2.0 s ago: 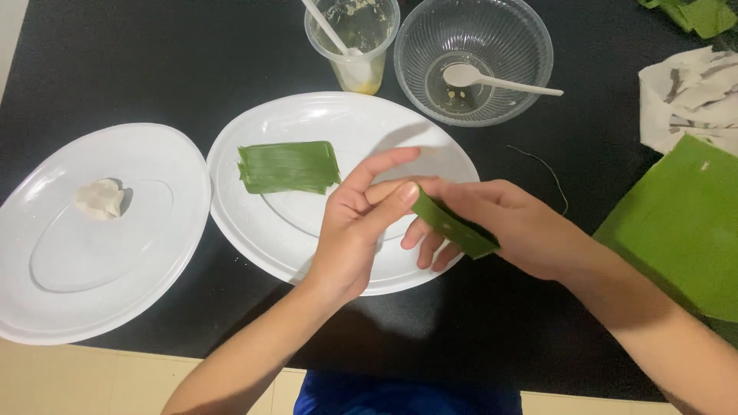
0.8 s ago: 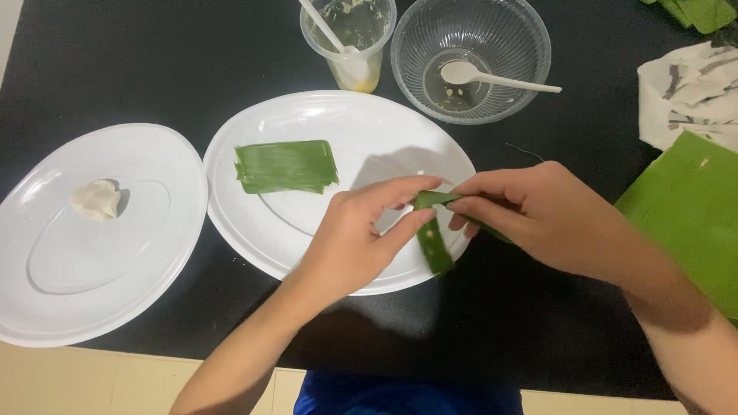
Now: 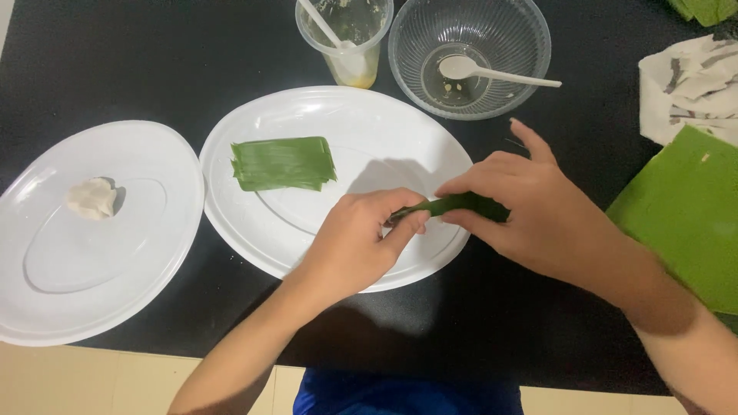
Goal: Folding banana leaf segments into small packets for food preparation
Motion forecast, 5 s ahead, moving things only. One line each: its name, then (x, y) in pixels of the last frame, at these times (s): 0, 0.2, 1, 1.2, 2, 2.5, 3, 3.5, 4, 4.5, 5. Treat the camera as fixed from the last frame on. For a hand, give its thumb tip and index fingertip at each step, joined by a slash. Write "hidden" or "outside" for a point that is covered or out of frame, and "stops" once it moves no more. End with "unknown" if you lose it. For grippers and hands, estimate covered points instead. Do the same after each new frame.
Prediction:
narrow banana leaf strip: (452, 204) (453, 203) (444, 202) (440, 194) (440, 210) (441, 215) (434, 205) (433, 208) (436, 214) (442, 204) (439, 209)
left hand: (420, 215)/(426, 228) (421, 212)/(421, 211) (442, 219)/(443, 171) (420, 195)/(426, 170) (430, 208)/(425, 212) (425, 206)/(422, 216) (426, 207)/(418, 199) (429, 213)/(418, 208) (423, 213)/(417, 223) (429, 205)/(421, 211) (428, 212)/(420, 211)
right hand: (448, 223)/(443, 202) (446, 218)/(445, 203) (458, 192)/(454, 197) (456, 197)/(447, 190) (439, 207)/(435, 209) (437, 209)/(435, 214) (441, 199)/(436, 204) (442, 209)/(435, 212) (437, 214)/(434, 218) (444, 205)/(438, 205) (446, 214)/(441, 213)

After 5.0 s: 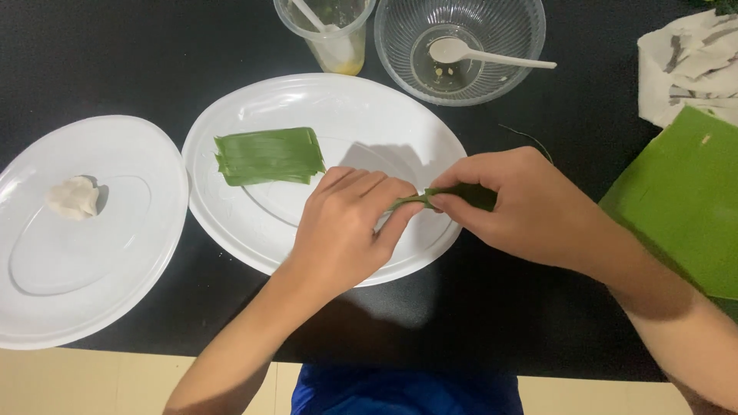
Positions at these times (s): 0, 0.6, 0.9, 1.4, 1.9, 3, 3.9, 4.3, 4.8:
narrow banana leaf strip: (429, 198) (429, 206) (432, 202) (434, 198) (433, 202) (417, 209) (237, 139) (267, 151) (275, 147)
left hand: (417, 202)/(409, 201) (409, 209)/(411, 219) (416, 206)/(416, 212) (418, 205)/(411, 205) (406, 203)/(413, 209) (412, 189)/(394, 145) (218, 146)/(202, 115) (262, 178)/(248, 119) (272, 166)/(263, 142)
right hand: (437, 204)/(432, 203) (430, 212)/(431, 217) (434, 206)/(435, 211) (433, 208)/(440, 217) (435, 210)/(441, 221) (431, 179)/(406, 190) (463, 249)/(451, 215) (459, 250)/(448, 224) (452, 256)/(442, 232)

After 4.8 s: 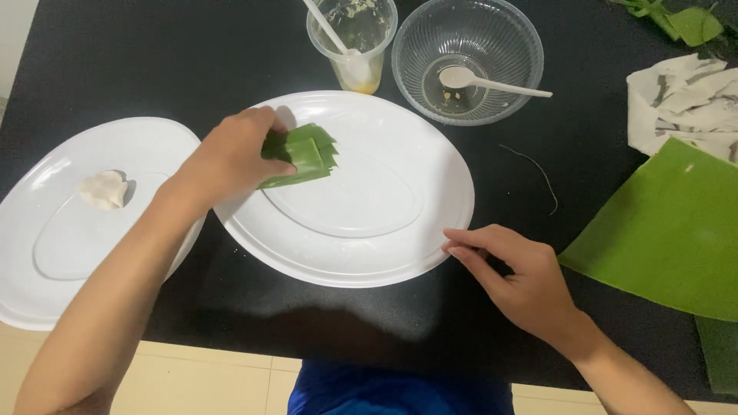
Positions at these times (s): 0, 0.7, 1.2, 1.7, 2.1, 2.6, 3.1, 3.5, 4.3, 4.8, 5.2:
narrow banana leaf strip: (293, 153) (288, 135) (279, 140) stops
large banana leaf sheet: (666, 233) (666, 233) (691, 245) (696, 251) (665, 268) (522, 272) (532, 297) (530, 304) (542, 304) (566, 300) (550, 290)
left hand: (289, 171)/(283, 148) (273, 139)/(273, 114) (386, 171)/(389, 149) (385, 183)/(390, 167) (451, 219)/(466, 188) (465, 224)/(467, 183) (463, 225)/(465, 193) (457, 225)/(460, 199) (464, 227)/(459, 196) (467, 232)/(459, 210) (470, 240)/(463, 218)
right hand: (453, 259)/(445, 236) (649, 194)/(685, 148) (664, 193)/outside (680, 200)/(721, 168) (642, 206)/(629, 193) (490, 218)/(482, 194) (472, 231)/(463, 227) (471, 228)/(460, 219) (469, 232)/(462, 237) (481, 224)/(469, 228) (483, 214)/(472, 226)

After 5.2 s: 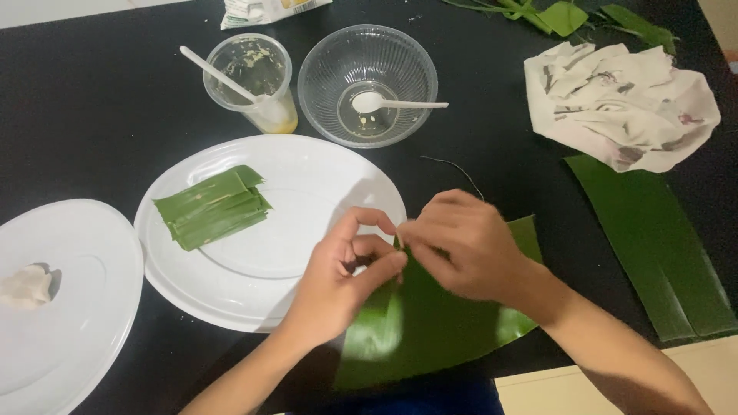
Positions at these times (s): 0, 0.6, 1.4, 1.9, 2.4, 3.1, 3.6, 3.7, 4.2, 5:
large banana leaf sheet: (438, 317) (484, 251) (512, 242) (513, 235) (538, 210) (600, 203) stops
long banana leaf strip: (369, 323) (391, 286) (461, 277) (435, 284) (306, 205) (386, 215) (369, 204) (374, 210) (405, 250) (349, 223)
left hand: (403, 259)/(392, 240) (426, 306)/(416, 221) (430, 280)/(431, 256) (401, 261)/(424, 249) (362, 247)/(386, 251) (395, 256)/(335, 164) (388, 252)/(356, 182) (394, 260)/(367, 183) (402, 288)/(402, 223) (332, 229)/(326, 190)
right hand: (410, 232)/(404, 244) (458, 164)/(443, 166) (490, 149)/(476, 157) (496, 136)/(483, 140) (538, 106)/(531, 108) (588, 118)/(578, 111) (391, 273)/(390, 272) (395, 263)/(399, 265) (414, 273)/(392, 274) (397, 262)/(403, 211)

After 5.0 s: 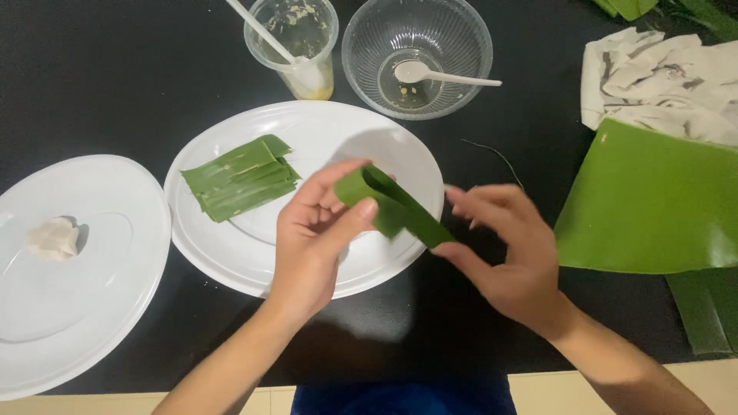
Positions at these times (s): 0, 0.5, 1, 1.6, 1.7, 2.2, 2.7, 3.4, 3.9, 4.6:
long banana leaf strip: (392, 204) (395, 206) (393, 213) (399, 217) (400, 214) (397, 223) (412, 222) (416, 217) (420, 220) (419, 227)
left hand: (375, 209)/(371, 166) (404, 226)/(373, 159) (405, 222)/(379, 165) (413, 232)/(390, 169) (406, 226)/(390, 169) (380, 201)/(381, 180) (382, 201)/(384, 188) (378, 198)/(382, 188) (383, 201)/(388, 191) (381, 204)/(387, 206)
right hand: (438, 249)/(451, 196) (430, 242)/(418, 223) (423, 270)/(413, 220) (429, 249)/(417, 236) (430, 250)/(419, 236) (429, 257)/(419, 240) (445, 244)/(434, 240) (443, 238)/(434, 227) (449, 235)/(439, 227) (448, 237)/(436, 236)

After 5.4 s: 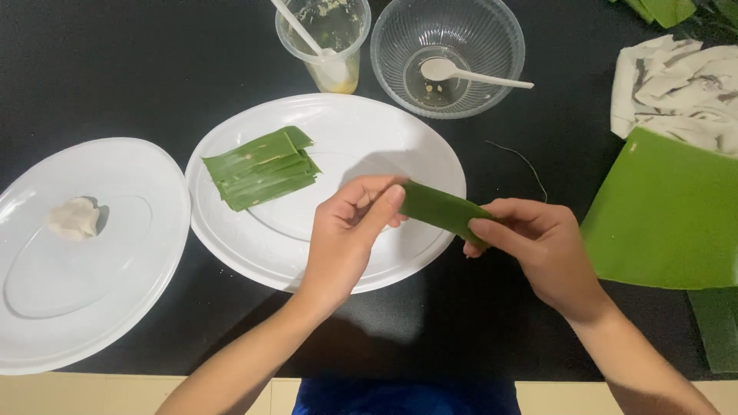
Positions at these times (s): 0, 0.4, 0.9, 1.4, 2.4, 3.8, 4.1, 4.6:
long banana leaf strip: (442, 211) (441, 215) (441, 202) (413, 213) (427, 194) (429, 235) (434, 251) (433, 262)
left hand: (403, 195)/(411, 188) (400, 201)/(401, 225) (405, 209)/(398, 159) (377, 192)/(398, 168) (443, 231)/(434, 177) (413, 207)/(428, 203) (423, 222)/(430, 227) (428, 233)/(437, 238)
right hand: (476, 227)/(463, 221) (474, 228)/(459, 223) (473, 226)/(465, 211) (461, 247)/(456, 226) (448, 246)/(434, 231) (441, 249)/(433, 241) (448, 241)/(443, 216) (454, 233)/(442, 223)

